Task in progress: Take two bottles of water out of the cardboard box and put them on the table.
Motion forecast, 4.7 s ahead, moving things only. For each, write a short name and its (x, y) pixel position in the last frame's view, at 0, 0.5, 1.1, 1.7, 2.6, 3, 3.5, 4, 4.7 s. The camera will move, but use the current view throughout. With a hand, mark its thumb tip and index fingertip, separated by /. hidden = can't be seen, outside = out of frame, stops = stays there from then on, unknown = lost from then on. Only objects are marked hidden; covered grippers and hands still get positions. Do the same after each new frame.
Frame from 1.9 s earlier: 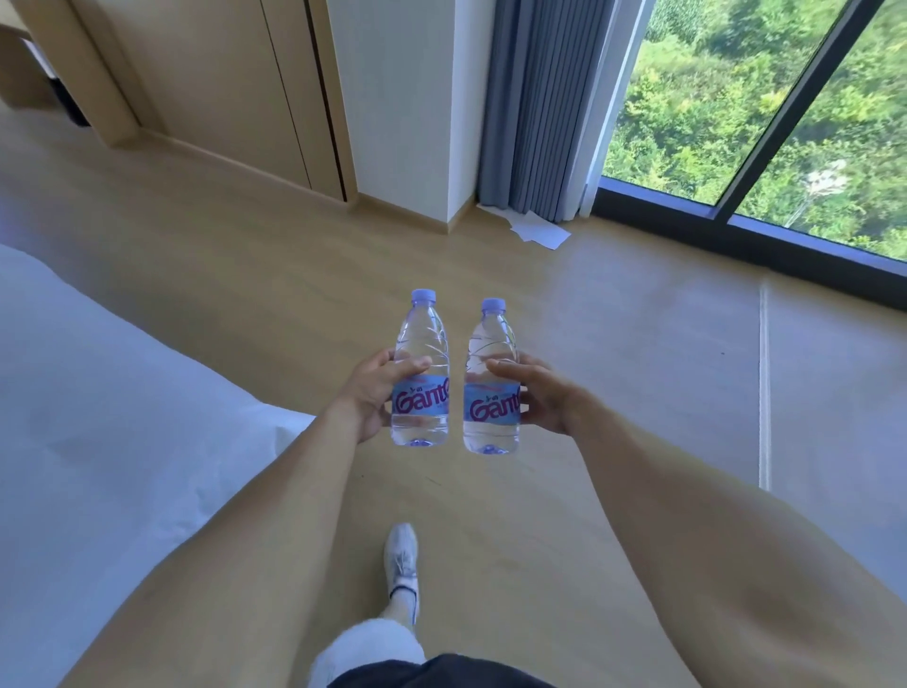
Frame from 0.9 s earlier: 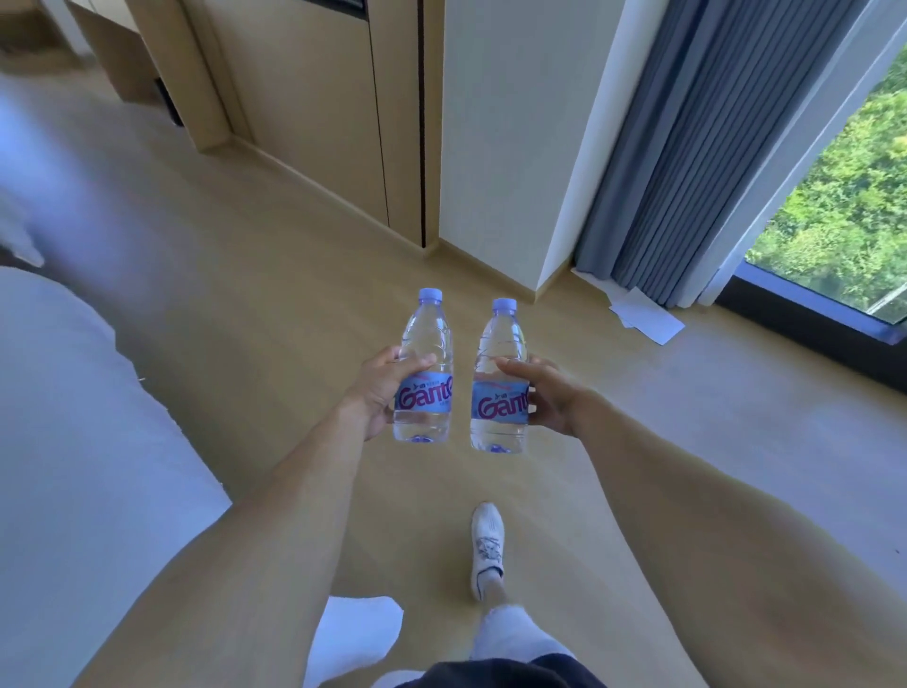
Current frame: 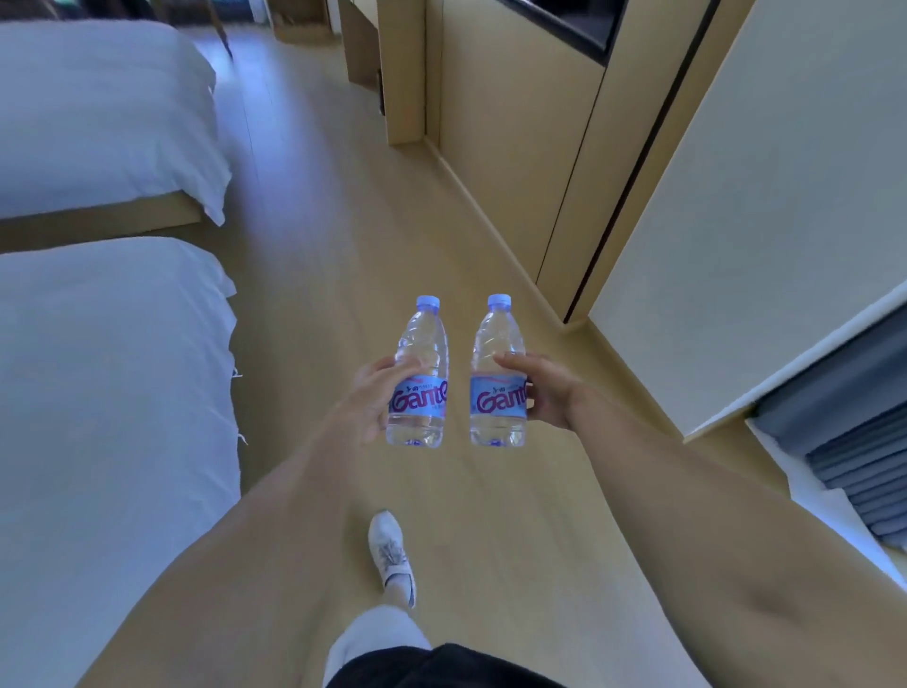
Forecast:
Ganten water bottle with blue cap: (419, 376) (351, 227) (312, 141) (310, 97) (300, 46) (297, 26) (286, 9) outside outside
Ganten water bottle with blue cap: (497, 376) (415, 237) (357, 146) (347, 96) (332, 47) (326, 29) (310, 9) outside outside
left hand: (438, 369)/(431, 367) (361, 213)/(365, 226) (317, 132)/(317, 138) (313, 88)/(311, 94) (302, 39)/(300, 44) (299, 18)/(297, 27) outside/(287, 11) outside outside
right hand: (491, 363)/(491, 362) (406, 224)/(410, 229) (352, 137)/(356, 143) (341, 88)/(346, 95) (326, 35)/(332, 50) (321, 20)/(324, 31) (305, 1)/(310, 11) outside outside

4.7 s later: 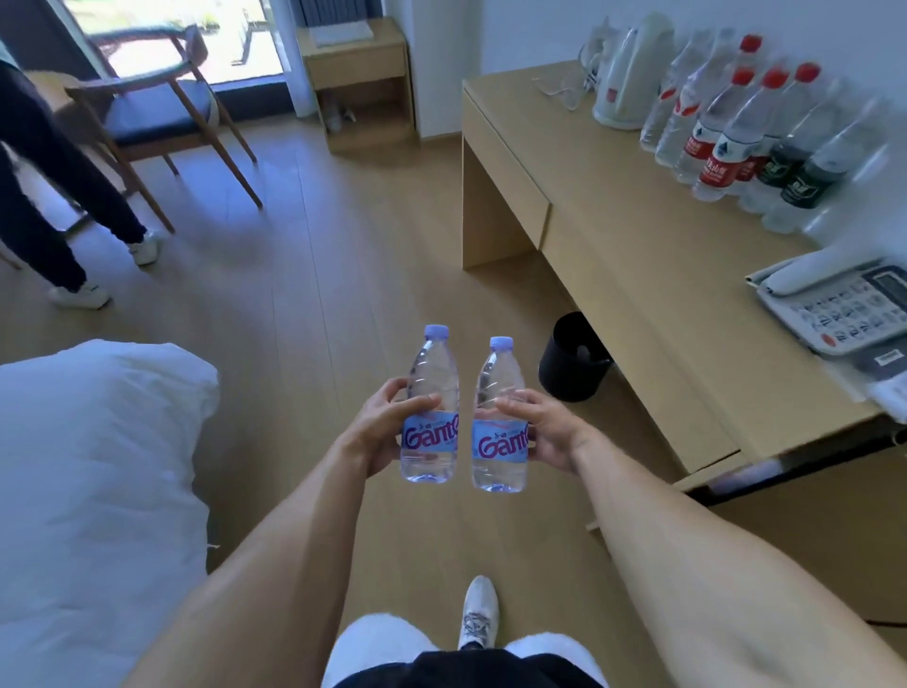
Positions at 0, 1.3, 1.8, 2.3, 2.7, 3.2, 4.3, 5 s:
Ganten water bottle with blue cap: (431, 409) (621, 206) (687, 192) (713, 192) (707, 201) (706, 185) (753, 180) (758, 177)
Ganten water bottle with blue cap: (500, 420) (658, 233) (725, 210) (746, 211) (740, 205) (739, 192) (738, 194) (766, 188)
left hand: (441, 404)/(428, 389) (624, 180)/(632, 177) (681, 172)/(704, 157) (697, 178)/(729, 154) (691, 182)/(724, 161) (735, 142)/(760, 127) (785, 131)/(805, 122) (775, 112)/(809, 91)
right hand: (490, 405)/(495, 403) (657, 205)/(669, 216) (714, 196)/(747, 194) (724, 205)/(763, 200) (728, 194)/(776, 180) (750, 171)/(781, 158) (750, 174)/(781, 161) (780, 168)/(804, 156)

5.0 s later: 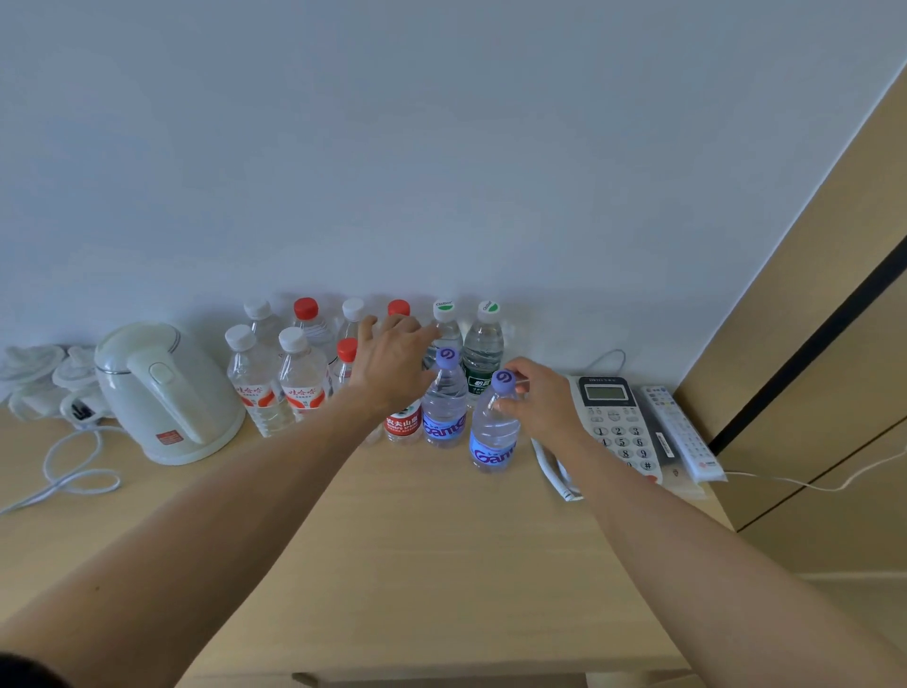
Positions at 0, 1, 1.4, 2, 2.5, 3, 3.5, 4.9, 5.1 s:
Ganten water bottle with blue cap: (495, 424) (490, 402) (493, 395) (493, 395) (493, 395) (493, 395) hidden hidden hidden
left hand: (433, 367)/(433, 330) (436, 360)/(436, 325) (430, 326)/(426, 304) (493, 309)/(490, 282) (649, 373)/(646, 342) outside outside outside outside
right hand: (496, 408)/(501, 386) (492, 380)/(498, 360) (497, 350)/(507, 335) (554, 333)/(568, 310) (705, 406)/(718, 378) outside outside unknown

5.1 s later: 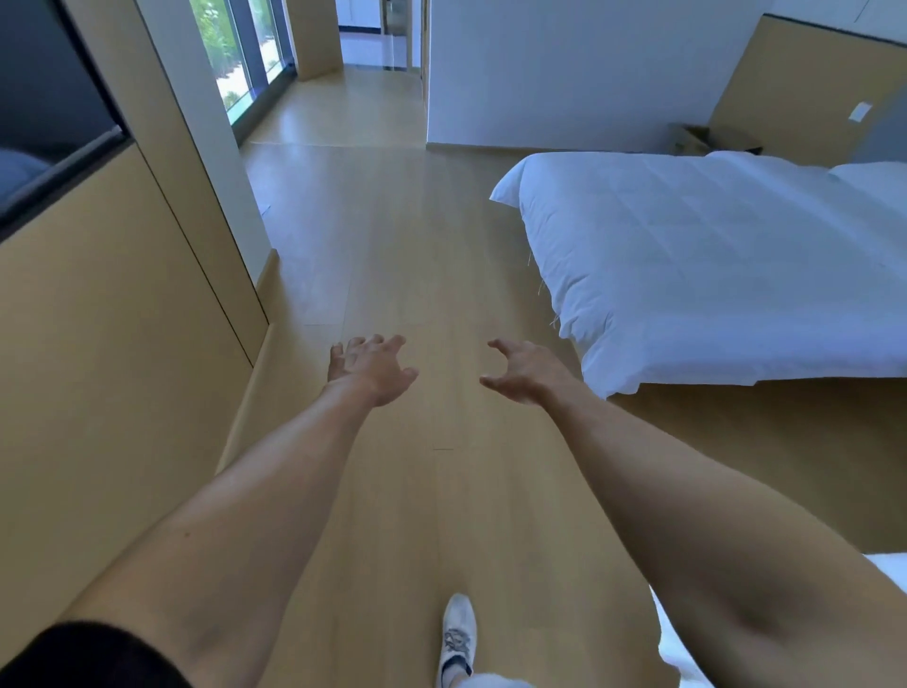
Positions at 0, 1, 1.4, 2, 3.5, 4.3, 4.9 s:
left hand: (415, 365)/(400, 337) (416, 183)/(408, 175) (404, 156)/(398, 152) (421, 122)/(415, 121) (426, 74)/(424, 75) (467, 62)/(469, 62) (501, 55)/(506, 54)
right hand: (481, 375)/(491, 340) (454, 193)/(466, 180) (441, 159)/(452, 155) (448, 128)/(454, 127) (441, 82)/(447, 83) (481, 68)/(489, 67) (511, 62)/(521, 61)

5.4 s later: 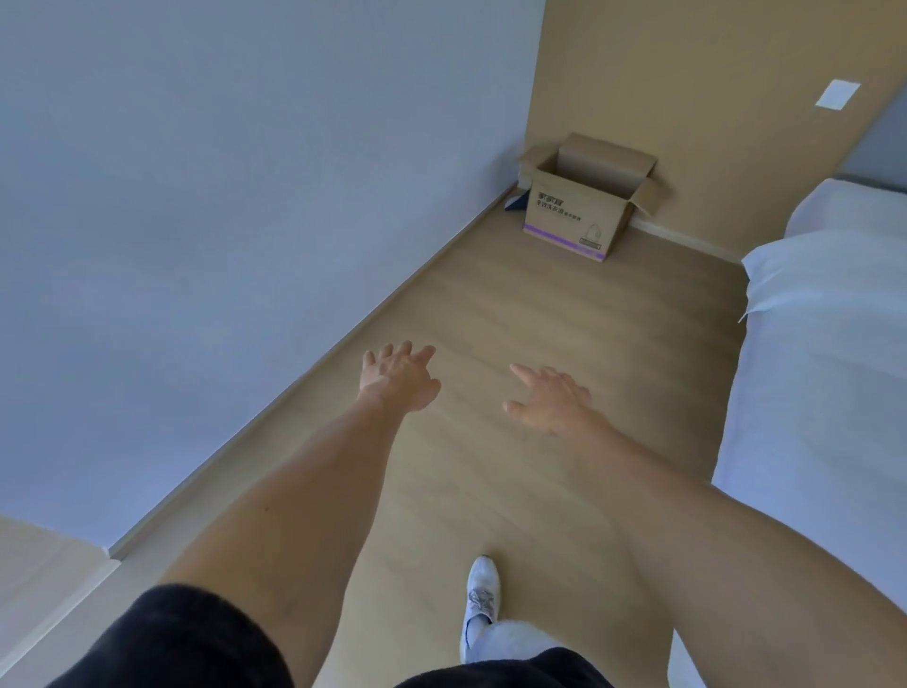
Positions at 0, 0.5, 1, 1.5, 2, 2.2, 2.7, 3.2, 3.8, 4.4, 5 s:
left hand: (432, 377)/(430, 343) (498, 274)/(495, 254) (511, 189)/(512, 178) (523, 142)/(525, 136) (547, 101)/(548, 97) (555, 95)/(555, 93) (584, 85)/(587, 83) (598, 90)/(601, 89) (586, 113)/(585, 114) (574, 151)/(573, 151) (561, 179)/(561, 180)
right hand: (503, 401)/(514, 363) (548, 293)/(557, 270) (558, 202)/(570, 189) (562, 150)/(574, 144) (583, 109)/(592, 105) (589, 102)/(597, 100) (605, 87)/(616, 86) (616, 92)/(626, 93) (617, 117)/(623, 120) (596, 152)/(603, 156) (578, 178)/(584, 183)

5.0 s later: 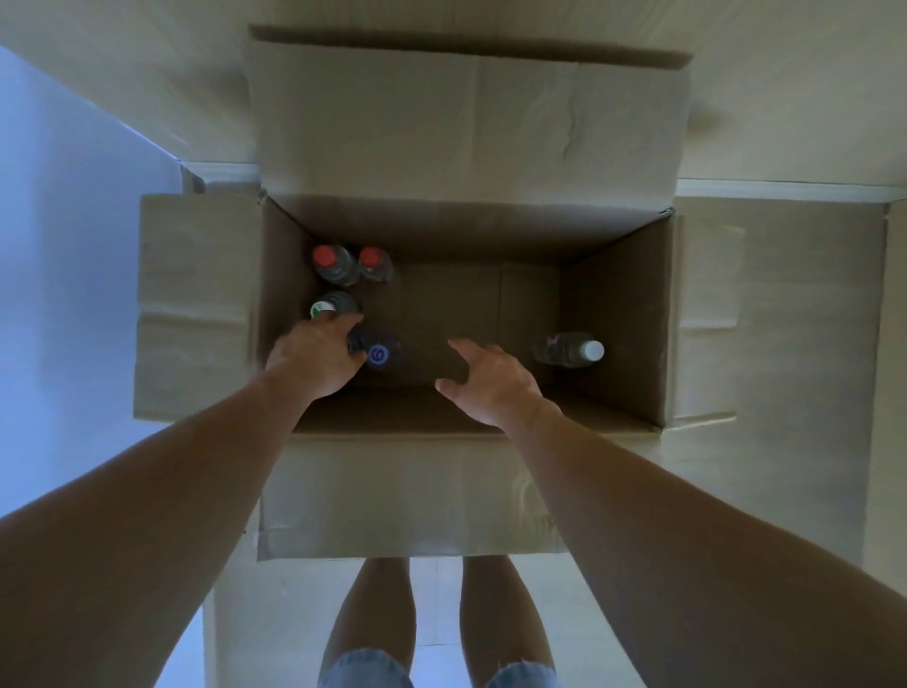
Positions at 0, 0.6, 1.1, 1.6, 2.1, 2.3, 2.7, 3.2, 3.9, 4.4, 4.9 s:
green-label water bottle with white and green cap: (336, 308) (336, 308) (340, 306) (348, 306) (413, 305) (437, 306) (450, 308) (477, 305) (466, 305) (494, 274) (628, 138)
red-and-white-label water bottle with white cap: (570, 350) (570, 350) (570, 350) (553, 346) (552, 347) (552, 348) (539, 319) (517, 311) (534, 318) (574, 310) (722, 241)
left hand: (364, 351)/(357, 311) (351, 337)/(340, 302) (352, 332)/(337, 299) (344, 310)/(350, 296) (396, 308)/(410, 293) (422, 308)/(435, 296) (452, 316)/(456, 295) (475, 330)/(477, 283) (464, 328)/(470, 289) (505, 298)/(529, 247) outside/(673, 84)
right hand: (436, 379)/(453, 334) (454, 368)/(469, 328) (514, 364)/(522, 326) (554, 358)/(566, 337) (562, 351)/(573, 337) (563, 348)/(569, 336) (533, 329)/(541, 298) (511, 327)/(523, 294) (526, 339)/(539, 290) (574, 329)/(593, 253) (840, 163)/(762, 156)

